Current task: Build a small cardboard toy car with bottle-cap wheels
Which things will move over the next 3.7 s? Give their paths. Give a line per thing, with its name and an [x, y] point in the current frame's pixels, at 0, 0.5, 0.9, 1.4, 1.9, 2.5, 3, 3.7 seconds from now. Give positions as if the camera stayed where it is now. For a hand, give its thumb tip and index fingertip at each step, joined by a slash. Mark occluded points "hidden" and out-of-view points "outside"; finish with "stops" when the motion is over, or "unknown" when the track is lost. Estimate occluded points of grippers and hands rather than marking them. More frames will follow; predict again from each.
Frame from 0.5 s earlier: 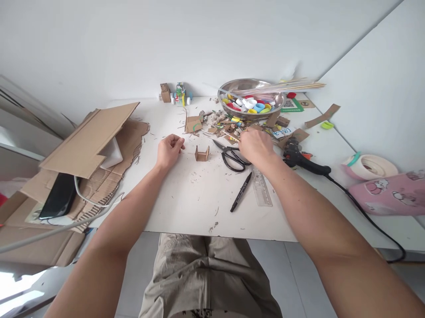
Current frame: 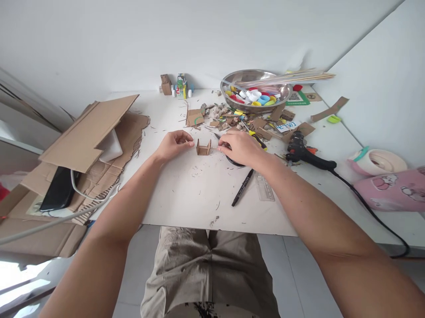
left hand: [195, 143]/[188, 143] [194, 148]/[190, 150] [194, 149]/[189, 150] [197, 157]/[199, 140] [201, 156]/[200, 133] [201, 152]/[198, 130] [184, 123]/[181, 122] [193, 131]/[187, 126]
right hand: [216, 147]/[215, 149] [216, 148]/[212, 152] [216, 148]/[212, 153] [210, 155]/[207, 141] [210, 154]/[207, 140] [229, 133]/[226, 127] [260, 116]/[259, 110] [247, 92]/[246, 86]

